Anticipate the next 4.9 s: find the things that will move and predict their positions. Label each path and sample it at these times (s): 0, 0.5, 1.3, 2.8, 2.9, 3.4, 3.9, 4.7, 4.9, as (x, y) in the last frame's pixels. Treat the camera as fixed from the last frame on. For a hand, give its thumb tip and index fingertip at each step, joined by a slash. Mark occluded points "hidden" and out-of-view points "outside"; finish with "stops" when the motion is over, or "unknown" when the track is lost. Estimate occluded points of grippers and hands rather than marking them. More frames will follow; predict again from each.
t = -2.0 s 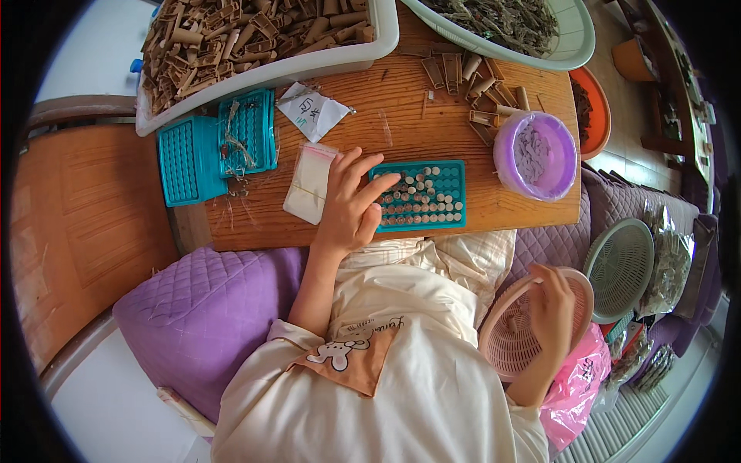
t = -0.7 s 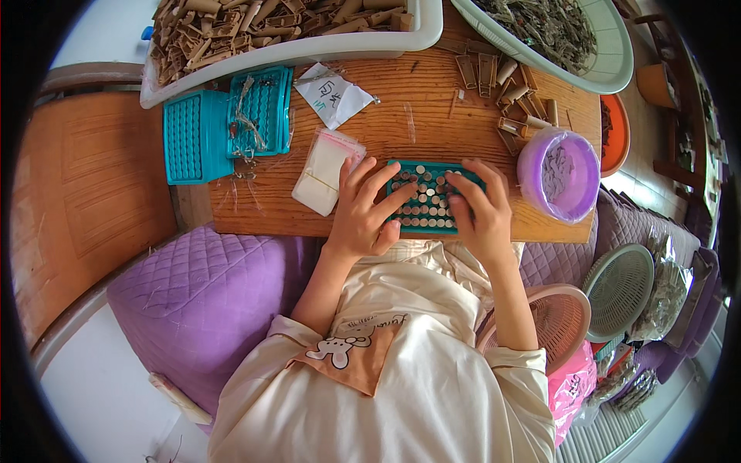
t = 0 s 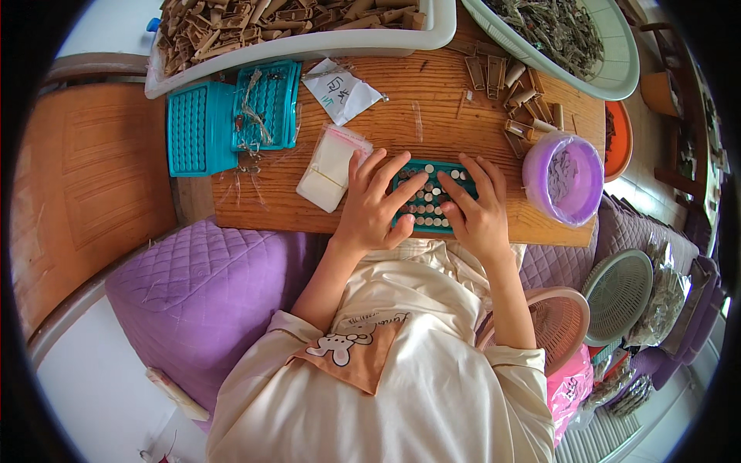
left hand: (413, 213)/(421, 179) (425, 214)/(429, 177) (438, 215)/(446, 181) (389, 198)/(403, 176) unknown
right hand: (444, 205)/(446, 179) (454, 200)/(458, 178) (460, 202)/(463, 178) (476, 201)/(480, 177) (473, 200)/(479, 178) (464, 206)/(471, 180) (456, 217)/(461, 187) (455, 222)/(464, 199) (451, 224)/(457, 200)

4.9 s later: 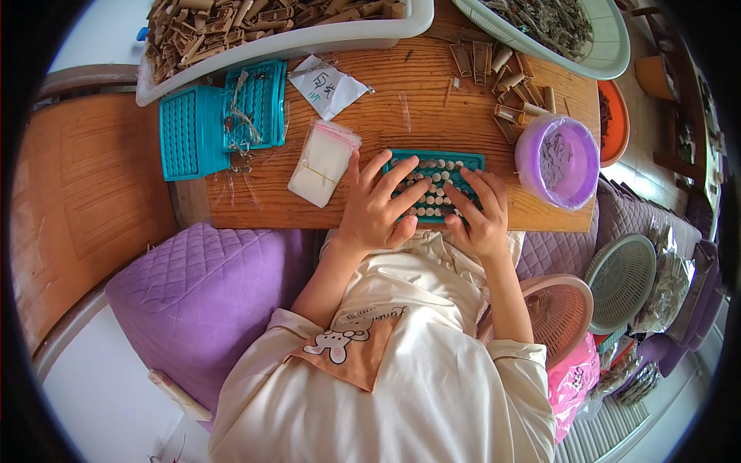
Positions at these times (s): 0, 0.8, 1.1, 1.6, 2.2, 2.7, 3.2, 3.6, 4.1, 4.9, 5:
left hand: (416, 213)/(424, 186) (419, 212)/(425, 184) (419, 212)/(425, 182) (392, 209)/(404, 181) (406, 211)/(415, 184) (390, 204)/(398, 178) (385, 200)/(388, 177) (389, 202)/(396, 176) (408, 219)/(419, 192) (431, 227)/(434, 195) (431, 229)/(434, 196)
right hand: (444, 213)/(450, 189) (447, 209)/(455, 185) (447, 207)/(458, 182) stops

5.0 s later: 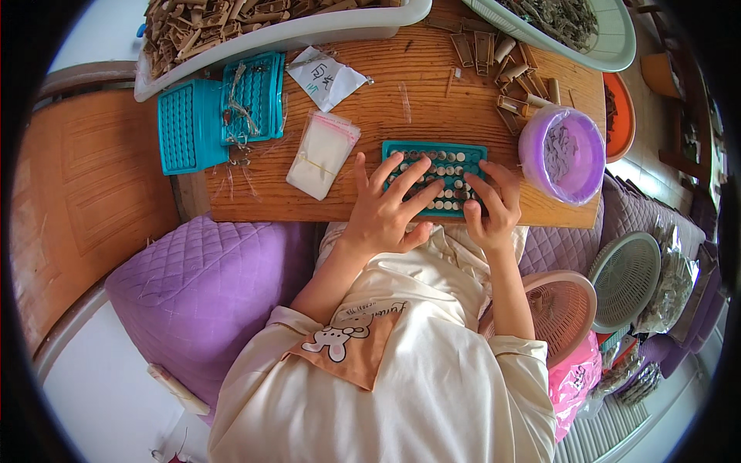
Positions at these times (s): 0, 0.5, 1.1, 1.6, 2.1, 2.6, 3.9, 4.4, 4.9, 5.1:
left hand: (432, 222)/(435, 189) (427, 216)/(433, 187) (403, 207)/(406, 177) (391, 207)/(399, 181) (392, 205)/(400, 186) (398, 206)/(404, 182) (437, 220)/(439, 185) (424, 216)/(427, 184) (413, 216)/(417, 186) (417, 216)/(421, 184)
right hand: (467, 195)/(473, 177) (458, 202)/(462, 183) (450, 210)/(451, 184) (428, 226)/(426, 188) (426, 224)/(423, 186) unknown

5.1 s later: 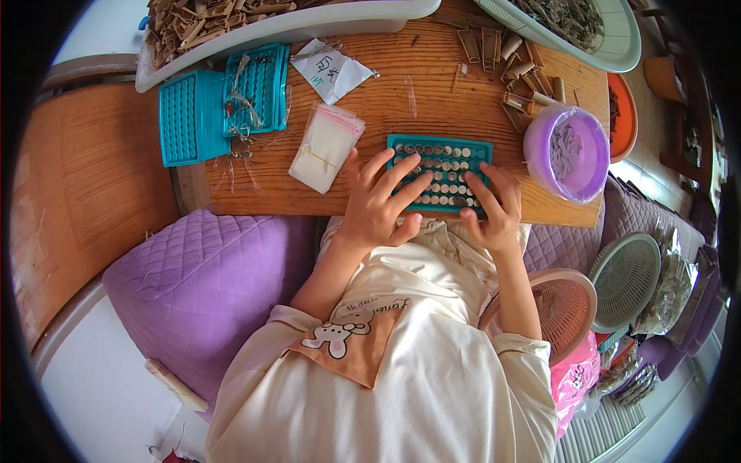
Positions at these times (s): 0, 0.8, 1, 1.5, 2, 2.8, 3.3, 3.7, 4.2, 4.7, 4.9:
left hand: (419, 211)/(423, 180) (407, 206)/(407, 174) (408, 207)/(408, 174) (410, 207)/(412, 174) (412, 210)/(414, 178) unknown
right hand: (462, 203)/(470, 176) (463, 203)/(470, 176) (457, 209)/(464, 178) (445, 213)/(448, 180) (454, 211)/(459, 179) (474, 201)/(474, 181) (496, 201)/(489, 186) (483, 201)/(480, 191) (485, 199)/(482, 191) (483, 203)/(483, 193) (522, 173)/(523, 164)

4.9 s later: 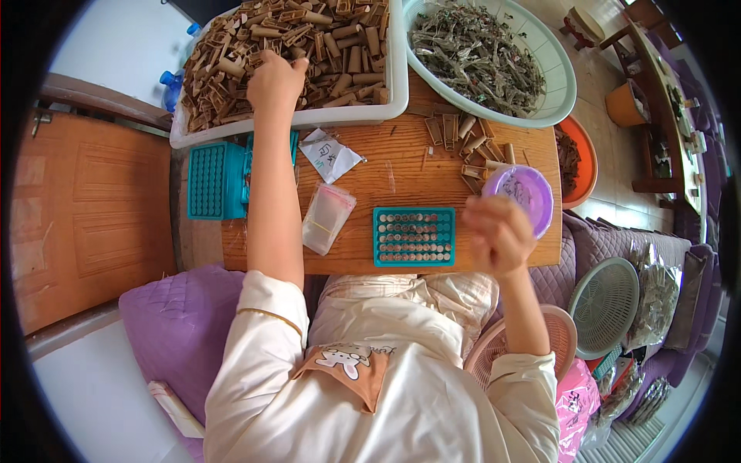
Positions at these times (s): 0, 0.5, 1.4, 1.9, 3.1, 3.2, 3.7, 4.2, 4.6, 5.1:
brown plastic battery casing: hidden (286, 57) (424, 210) (412, 262) (422, 249) (424, 253) (422, 253) (410, 239) (406, 242) (399, 238)
small circuit board with bundled wire: hidden (487, 80) (468, 195) (445, 260) (438, 259) (434, 259) (430, 259) (422, 249) (419, 249) (402, 241)
left hand: (302, 59)/(278, 59) (292, 58)/(285, 47) (424, 219)/(426, 184) (435, 269)/(439, 247) (422, 270)/(422, 224) (423, 276)/(425, 229) (430, 277)/(431, 238) (407, 240)/(410, 214) (405, 250)/(399, 215) (386, 234)/(387, 206)
right hand: (473, 221)/(472, 215) (489, 80)/(486, 72) (471, 196)/(475, 186) (448, 263)/(458, 262) (440, 268)/(451, 256) (440, 270)/(446, 262) (435, 271)/(441, 265) (427, 260)/(435, 241) (435, 257)/(450, 242) (418, 257)/(428, 225)

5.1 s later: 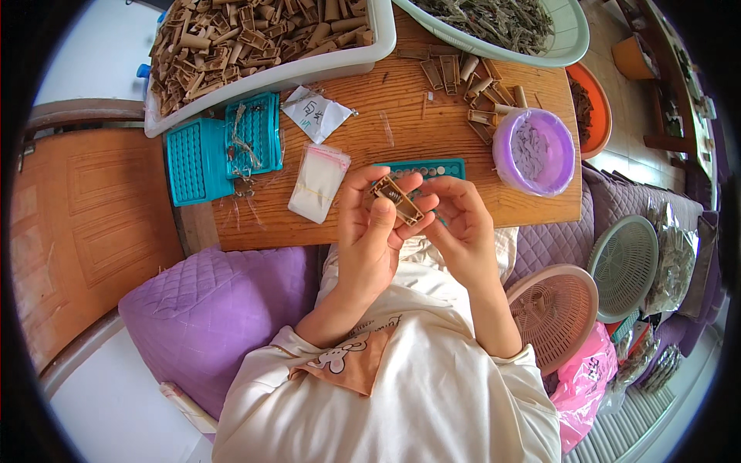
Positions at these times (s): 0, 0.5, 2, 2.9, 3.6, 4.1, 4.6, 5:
brown plastic battery casing: (397, 200) (427, 243) (413, 250) (432, 257) (426, 266) (431, 253) (433, 264) (404, 250)
small circuit board with bundled wire: (401, 204) (426, 243) (413, 244) (432, 252) (427, 259) (428, 250) (430, 262) (403, 243)
silver button battery: hidden (460, 202) (456, 207) (435, 255) hidden hidden hidden hidden
silver button battery: hidden (450, 205) (450, 205) (450, 205) (449, 205) (439, 249) hidden hidden
left hand: (380, 197)/(380, 163) (429, 252)/(431, 225) (415, 246)/(425, 231) (436, 262)/(443, 243) (427, 266)/(443, 260) (430, 263)/(440, 233) (434, 279)/(438, 250) (402, 259)/(418, 244)
right hand: (423, 219)/(431, 181) (425, 249)/(429, 226) (464, 217)/(466, 206) (444, 259)/(451, 251) (455, 209)/(456, 199) (440, 248)/(448, 248) (442, 267)/(446, 242) (457, 152)/(467, 127)

